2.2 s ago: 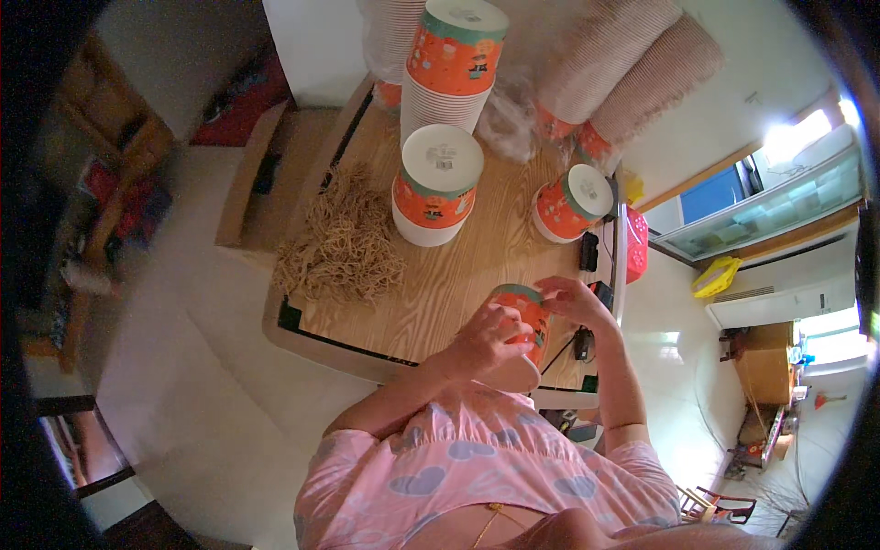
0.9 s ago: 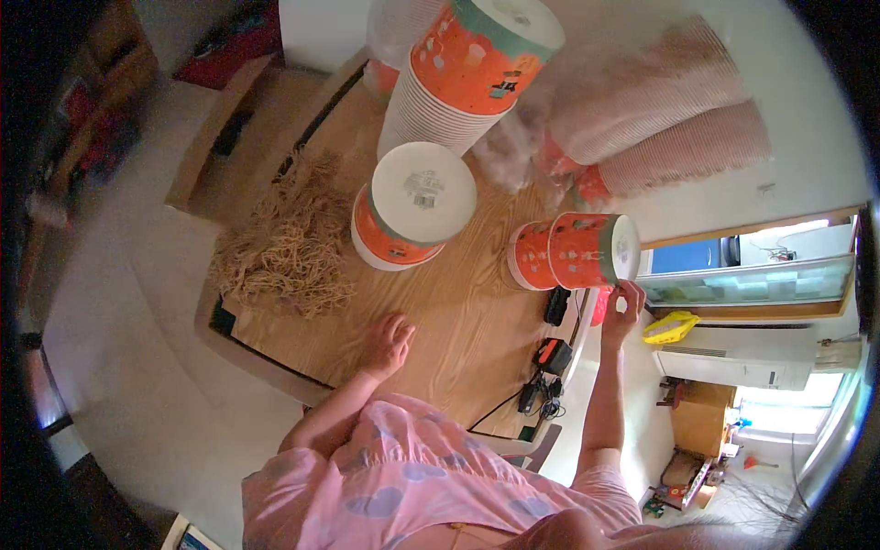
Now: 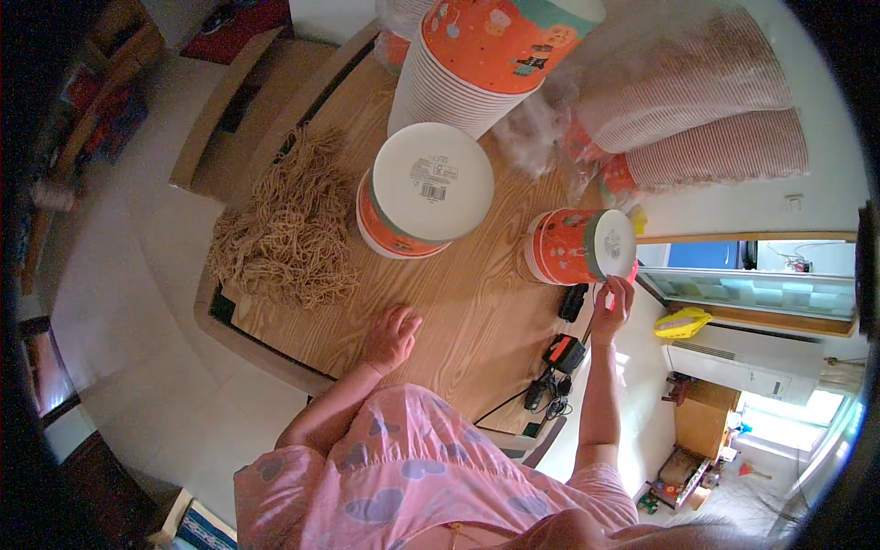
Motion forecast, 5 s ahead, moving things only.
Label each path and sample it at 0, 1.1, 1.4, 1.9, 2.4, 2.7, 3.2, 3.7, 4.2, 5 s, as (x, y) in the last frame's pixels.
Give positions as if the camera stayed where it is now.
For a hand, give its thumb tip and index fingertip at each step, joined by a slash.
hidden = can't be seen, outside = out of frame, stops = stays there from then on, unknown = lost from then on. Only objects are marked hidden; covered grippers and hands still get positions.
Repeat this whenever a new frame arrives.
orange paper bucket with green band: (426, 190) (426, 190) (426, 190) (426, 190) (428, 191) (429, 183) (429, 187) (467, 209) (456, 372) (455, 392)
left hand: (410, 336)/(417, 319) (413, 338)/(418, 320) (410, 336)/(416, 320) (404, 322)/(408, 309) (355, 214)/(351, 211) (358, 215)/(357, 216) (357, 213)/(358, 216) (367, 213)/(367, 213) (392, 304)/(398, 292) (374, 323)/(387, 322)
right hand: (607, 288)/(611, 278) (597, 288)/(603, 277) (588, 297)/(601, 277) (595, 290)/(599, 270) (472, 224)/(467, 222) (475, 220)/(470, 219) (475, 215)/(470, 215) (520, 211)/(509, 198) (508, 331)/(512, 317) (491, 375)/(502, 351)

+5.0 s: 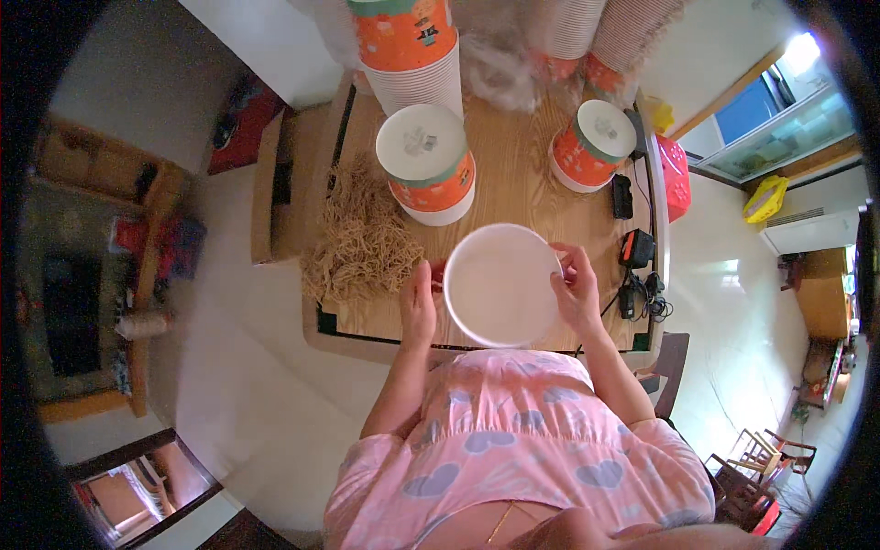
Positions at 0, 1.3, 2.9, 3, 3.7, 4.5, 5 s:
orange paper bucket with green band: (503, 286) (505, 287) (507, 306) (507, 306) (509, 312) (447, 310) (434, 314)
left hand: (429, 263)/(444, 263) (496, 322)/(484, 315) (500, 305)/(500, 296) (499, 305)/(499, 296) (507, 310)/(505, 303) (409, 281)/(401, 279) (389, 291)/(379, 293)
right hand: (551, 277)/(549, 249) (546, 320)/(539, 301) (527, 312)/(525, 289) (527, 311)/(526, 290) (533, 315)/(532, 302) (549, 307)/(544, 299) (498, 266)/(490, 244)

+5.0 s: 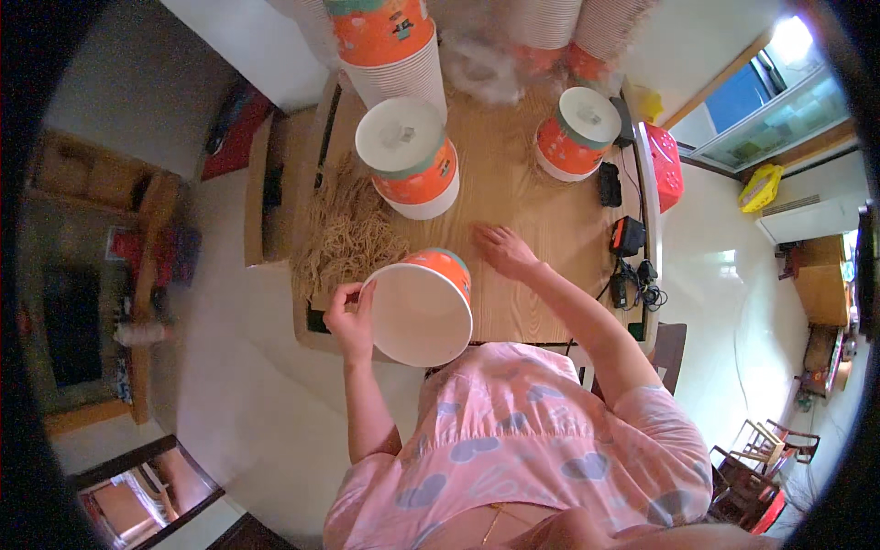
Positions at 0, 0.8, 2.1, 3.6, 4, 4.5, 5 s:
orange paper bucket with green band: (418, 308) (471, 287) (476, 283) (470, 280) (496, 295) (474, 298) (473, 294)
strand of tan twine: hidden hidden (369, 269) (247, 232) (194, 250) (445, 282) (475, 314)
left hand: (369, 285)/(361, 288) (441, 267)/(427, 257) (371, 267)/(371, 266) (111, 164)/(122, 163) (75, 184)/(81, 187) (439, 283)/(446, 274) (473, 315)/(473, 295)
right hand: (483, 258)/(474, 237) (523, 381)/(505, 363) (521, 326)/(526, 320) (489, 246)/(475, 223) (540, 286)/(527, 252) (522, 305)/(529, 270) (494, 320)/(494, 314)

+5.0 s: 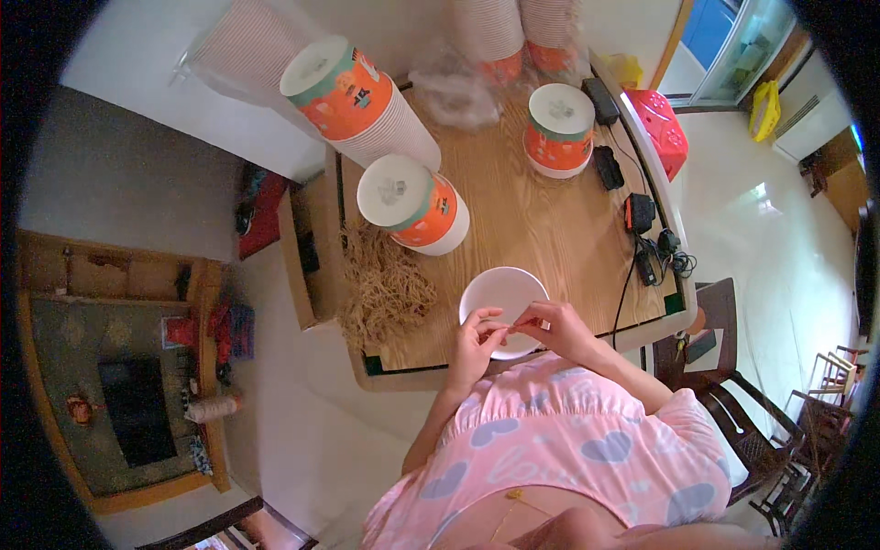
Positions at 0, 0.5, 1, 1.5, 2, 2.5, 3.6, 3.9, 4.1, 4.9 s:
strand of tan twine: (506, 329) (519, 319) (517, 325) (518, 324) (523, 318) (510, 291) (514, 287) (514, 285) stops
left hand: (505, 329)/(501, 312) (508, 324)/(509, 319) (508, 327)/(510, 324) (511, 325)/(512, 322) (515, 322)/(515, 316) (510, 293)/(510, 291) (512, 289)/(510, 289) (512, 287)/(510, 285) (511, 288)/(509, 287) (513, 291)/(506, 277)
right hand: (523, 331)/(522, 325) (529, 322)/(530, 311) (526, 329)/(526, 319) (525, 327)/(523, 320) (529, 319)/(533, 316) (531, 285)/(530, 275) (530, 293)/(526, 278) (526, 278)/(521, 277) (521, 277)/(516, 278) (518, 273)/(519, 279)

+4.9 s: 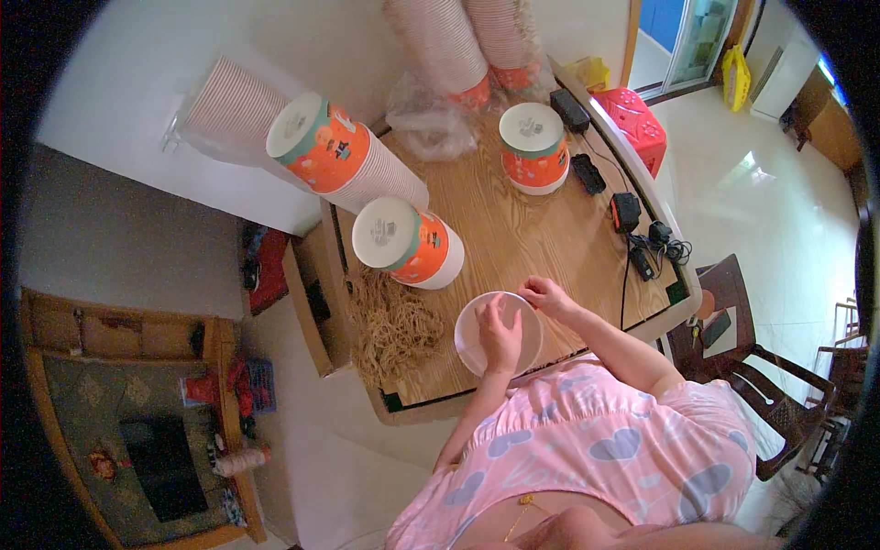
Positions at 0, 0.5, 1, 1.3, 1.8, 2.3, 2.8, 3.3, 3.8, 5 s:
orange paper bucket with green band: (499, 335) (529, 343) (539, 331) stops
left hand: (514, 309)/(505, 297) (508, 307)/(501, 302) (506, 290)/(505, 289) (516, 290)/(515, 291) (517, 291)/(516, 293) (515, 292)/(512, 294) (518, 292)/(516, 292) (511, 314)/(503, 310) (518, 287)/(516, 288) (516, 292)/(514, 290)
right hand: (517, 292)/(519, 298) (512, 286)/(515, 284) (502, 277)/(503, 276) (509, 280)/(508, 281) (516, 273)/(525, 276) (514, 276)/(510, 270) (516, 273)/(528, 275) (520, 279)/(523, 279) (515, 273)/(520, 276) (517, 283)/(520, 283)

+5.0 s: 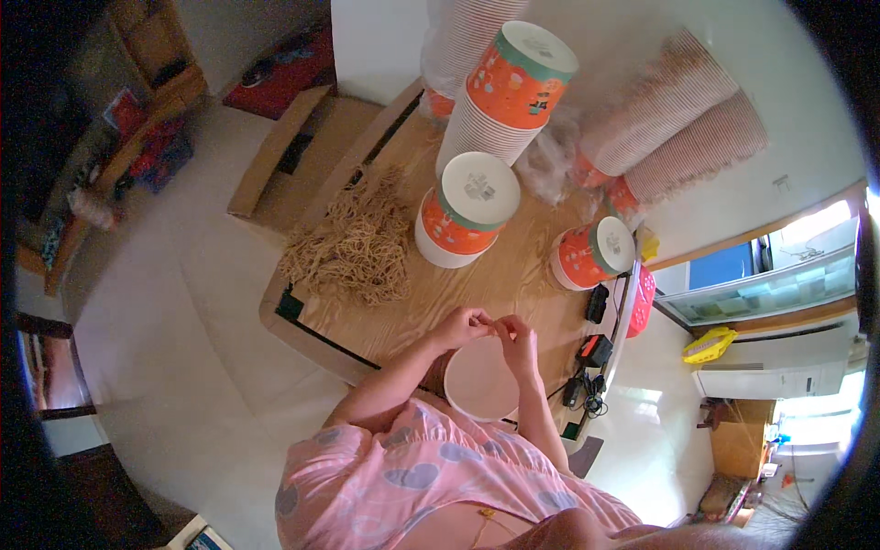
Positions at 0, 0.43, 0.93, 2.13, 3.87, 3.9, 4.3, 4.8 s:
strand of tan twine: (492, 326) (491, 325) (489, 324) (490, 324) (478, 320) stops
left hand: (491, 330)/(489, 326) (486, 321)/(486, 323) (485, 318)/(486, 323) (488, 326)/(485, 323) (471, 319)/(474, 311) (471, 319)/(473, 311) (471, 317)/(473, 314) (473, 306)/(470, 305)

